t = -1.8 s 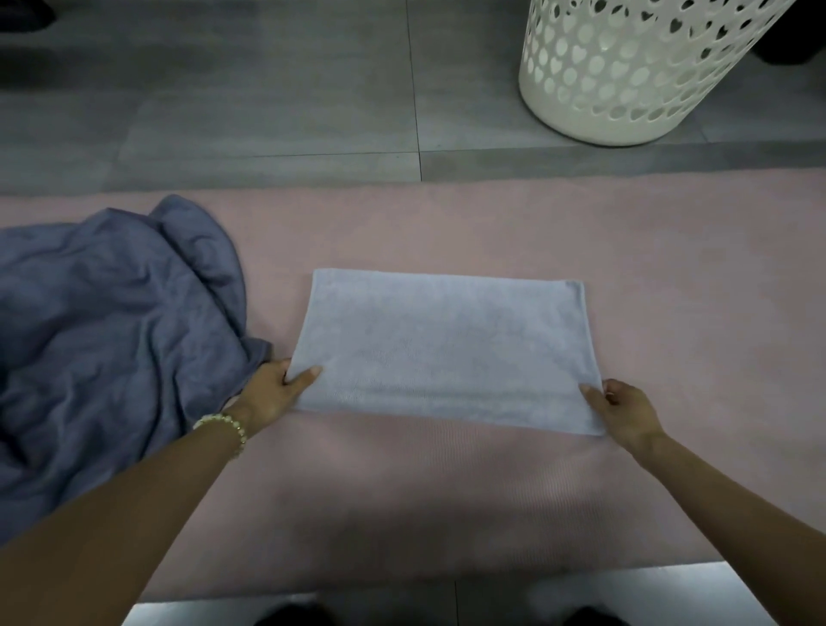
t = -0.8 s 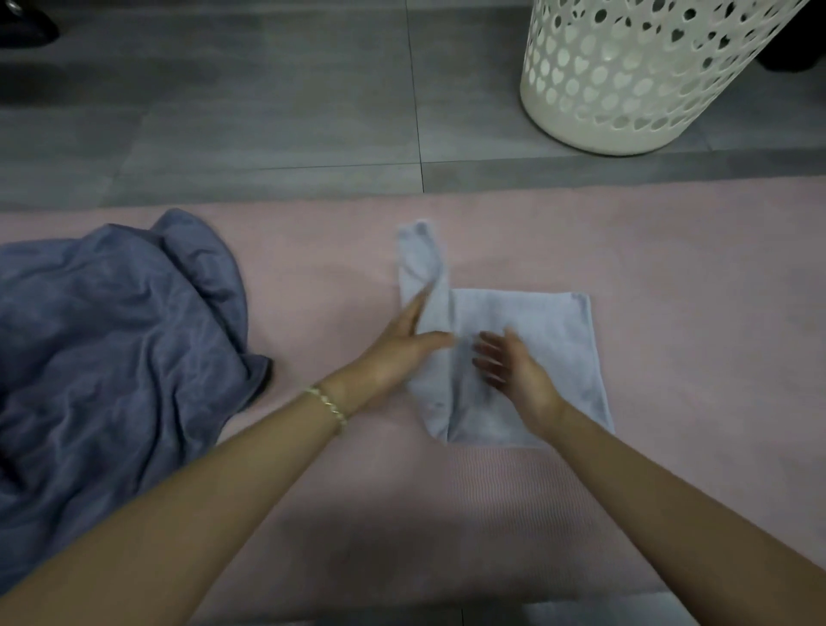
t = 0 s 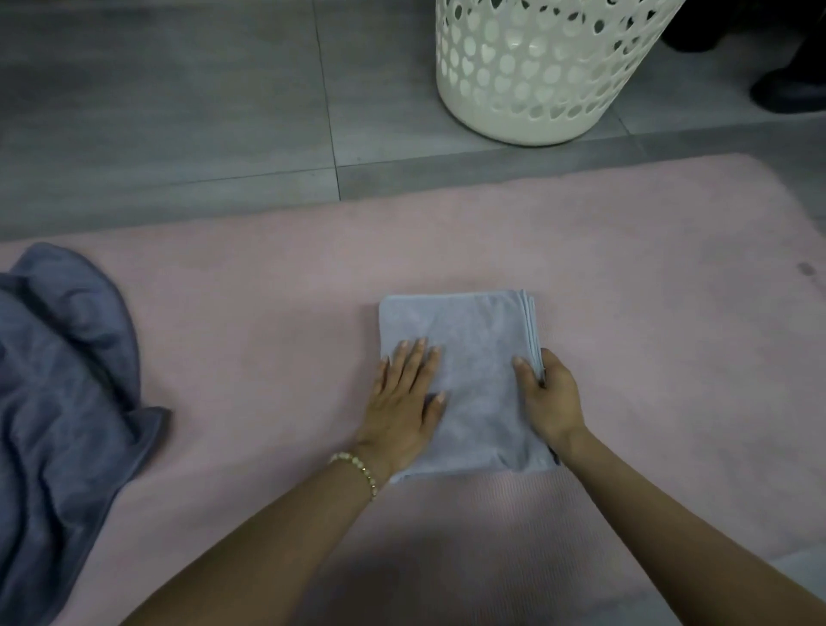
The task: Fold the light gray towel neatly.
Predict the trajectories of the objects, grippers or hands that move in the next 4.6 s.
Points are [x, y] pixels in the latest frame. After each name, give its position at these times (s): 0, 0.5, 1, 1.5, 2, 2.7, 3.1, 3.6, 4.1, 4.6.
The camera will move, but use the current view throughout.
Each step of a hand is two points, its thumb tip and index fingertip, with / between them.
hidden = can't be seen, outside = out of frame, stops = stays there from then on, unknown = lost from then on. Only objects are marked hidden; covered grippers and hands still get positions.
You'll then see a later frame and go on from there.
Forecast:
light gray towel: [465, 381] [465, 384] [465, 388] [452, 350] [378, 398] [378, 388] [374, 413] [392, 400] [381, 395] [383, 396]
left hand: [447, 390]/[432, 341] [451, 362]/[418, 328] [468, 336]/[442, 324] [436, 315]/[441, 308] [296, 382]/[265, 353] [353, 462]/[372, 403] [344, 405]/[311, 431] [329, 364]/[333, 373] [314, 341]/[287, 324] [308, 380]/[277, 396]
right hand: [518, 356]/[515, 363] [497, 414]/[529, 387] [509, 417]/[521, 425] [524, 342]/[477, 356] [476, 362]/[493, 340] [415, 484]/[400, 409] [411, 426]/[416, 431] [441, 372]/[446, 369] [428, 346]/[452, 321] [400, 382]/[401, 353]

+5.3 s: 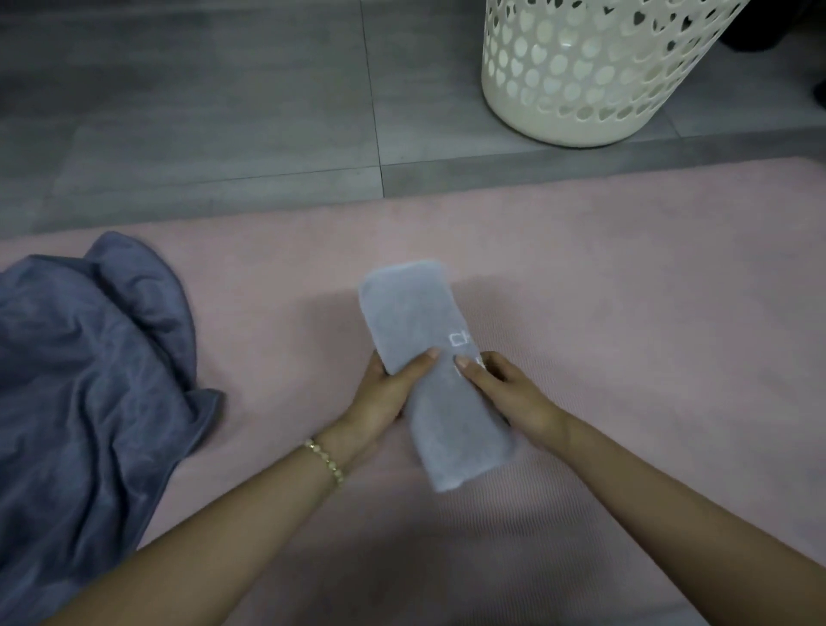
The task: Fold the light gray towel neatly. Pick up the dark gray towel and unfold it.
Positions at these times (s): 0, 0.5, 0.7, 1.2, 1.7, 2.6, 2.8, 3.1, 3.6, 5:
light gray towel: [436, 374] [576, 270] [631, 209] [624, 218] [619, 208] stops
dark gray towel with white logo: [84, 407] [84, 407] [84, 407] [84, 407] [84, 407] outside outside outside hidden hidden
left hand: [439, 352]/[437, 339] [452, 259]/[427, 232] [459, 289]/[427, 246] [459, 292]/[428, 246] [438, 298]/[416, 262] [76, 459]/[86, 411] [71, 424]/[57, 389] [115, 351]/[130, 295] [482, 93]/[491, 167] [54, 41]/[89, 168]
right hand: [455, 358]/[447, 374] [585, 259]/[561, 261] [632, 198]/[615, 201] [616, 211]/[610, 229] [544, 300]/[557, 290] [178, 398]/[216, 417] [189, 361]/[185, 374] [297, 296]/[278, 309] [478, 174]/[487, 194] [513, 161]/[522, 246]

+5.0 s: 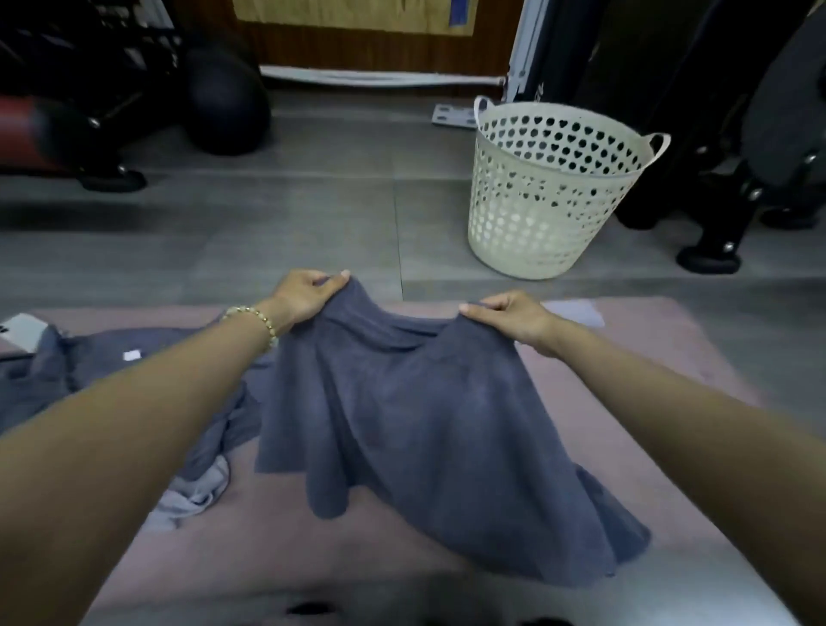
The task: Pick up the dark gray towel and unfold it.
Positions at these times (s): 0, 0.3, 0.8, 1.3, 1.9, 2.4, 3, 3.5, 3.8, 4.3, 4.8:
dark gray towel with white logo: [439, 432] [426, 451] [452, 469] [465, 475] [514, 406] [466, 410] [468, 414] [472, 439] [469, 417] [451, 418] [462, 425]
left hand: [350, 270]/[343, 298] [378, 340]/[370, 355] [487, 402]/[480, 408] [489, 419]/[464, 408] [545, 321]/[545, 312] [559, 432]/[554, 411] [555, 431]/[553, 413] [374, 393]/[361, 375] [327, 403]/[313, 387] [332, 403]/[324, 423] [348, 414]/[338, 430]
right hand: [459, 308]/[465, 328] [436, 349]/[431, 354] [537, 443]/[545, 450] [555, 440]/[550, 457] [644, 378]/[636, 373] [613, 443]/[624, 445] [641, 458]/[644, 463] [459, 393]/[464, 387] [370, 384]/[378, 378] [373, 392]/[381, 405] [374, 400]/[383, 422]

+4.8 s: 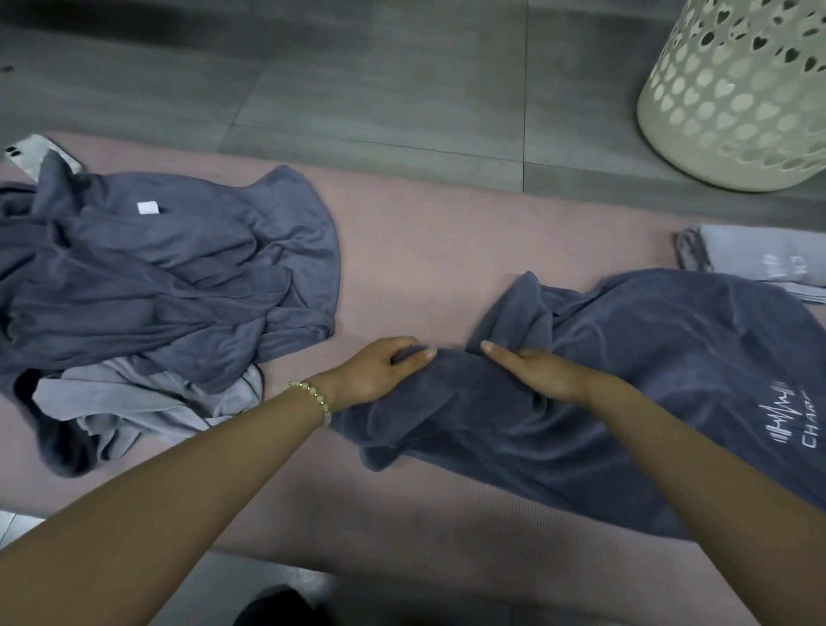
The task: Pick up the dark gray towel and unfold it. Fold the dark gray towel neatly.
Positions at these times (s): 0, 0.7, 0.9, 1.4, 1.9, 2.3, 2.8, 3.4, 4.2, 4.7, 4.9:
dark gray towel with white logo: [619, 407] [536, 386] [490, 357] [528, 363] [469, 356] [493, 365] [601, 377] [638, 400] [666, 394] [675, 418] [676, 408]
left hand: [435, 350]/[416, 371] [348, 214]/[373, 225] [220, 198]/[212, 205] [282, 360]/[263, 355] [198, 390]/[204, 389] [290, 339]/[299, 317] [450, 317]/[454, 299] [538, 351]/[519, 350] outside [764, 334]/[732, 319] [749, 332]/[737, 323]
right hand: [480, 337]/[479, 366] [404, 174]/[407, 172] [382, 173]/[384, 166] [335, 409]/[367, 384] [344, 431]/[348, 444] [309, 314]/[293, 329] [500, 366]/[483, 371] [568, 374]/[561, 394] outside outside [802, 355]/[805, 383]

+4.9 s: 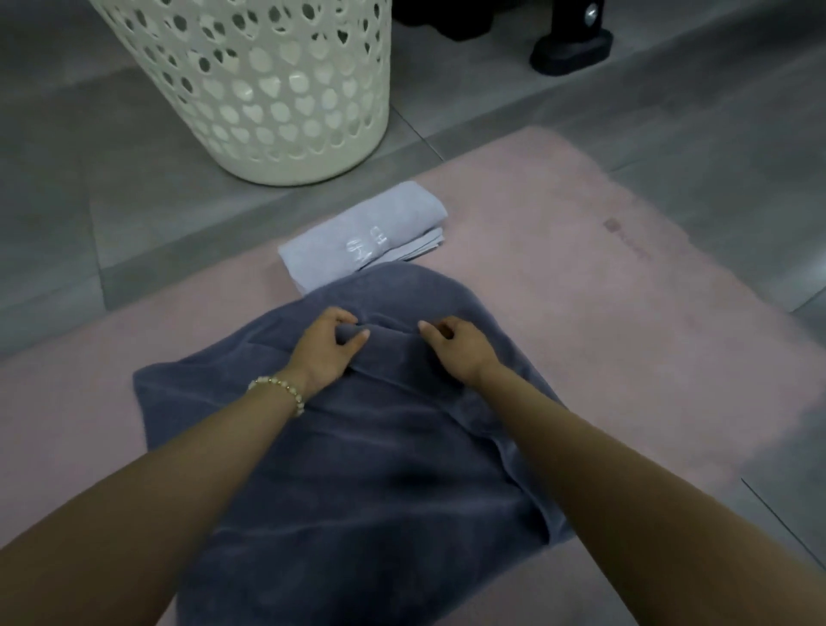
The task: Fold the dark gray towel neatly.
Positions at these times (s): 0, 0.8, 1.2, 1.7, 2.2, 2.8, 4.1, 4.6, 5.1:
dark gray towel with white logo: [361, 445] [352, 459] [347, 514] [363, 528] [347, 556] [322, 577] [381, 509] hidden hidden
left hand: [368, 329]/[358, 325] [359, 319]/[351, 340] [347, 382]/[391, 411] [345, 436]/[372, 458] [358, 353]/[370, 375] [384, 400]/[402, 422] [397, 320]/[399, 342] unknown
right hand: [418, 322]/[435, 348] [410, 360]/[442, 379] [386, 434]/[404, 459] [392, 536]/[405, 547] [394, 517]/[389, 518] [410, 408]/[408, 404] [588, 454]/[605, 470] unknown

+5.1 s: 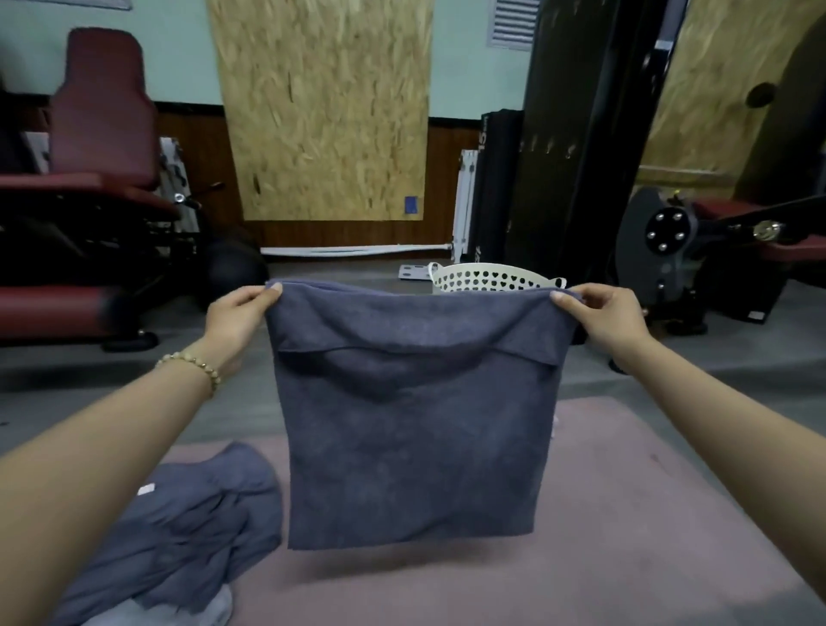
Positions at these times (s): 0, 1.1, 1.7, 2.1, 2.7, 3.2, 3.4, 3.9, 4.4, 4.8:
dark gray towel with white logo: [416, 413] [385, 528] [385, 526] [385, 522] [384, 491] [385, 526] [383, 532] [381, 514] stops
left hand: [281, 282]/[282, 284] [313, 466]/[298, 456] [319, 556]/[314, 568] [293, 570]/[295, 582] [317, 516]/[297, 533] [298, 559]/[304, 561] [309, 542]/[296, 528] [309, 485]/[311, 490] [318, 468]/[315, 478] [306, 535]/[304, 543]
right hand: [552, 294]/[555, 300] [446, 449]/[461, 438] [460, 559]/[468, 572] [463, 540]/[475, 557] [451, 504]/[465, 517] [463, 555]/[466, 555] [462, 534]/[476, 511] [454, 475]/[453, 475] [445, 464]/[452, 469] [446, 518]/[452, 524]

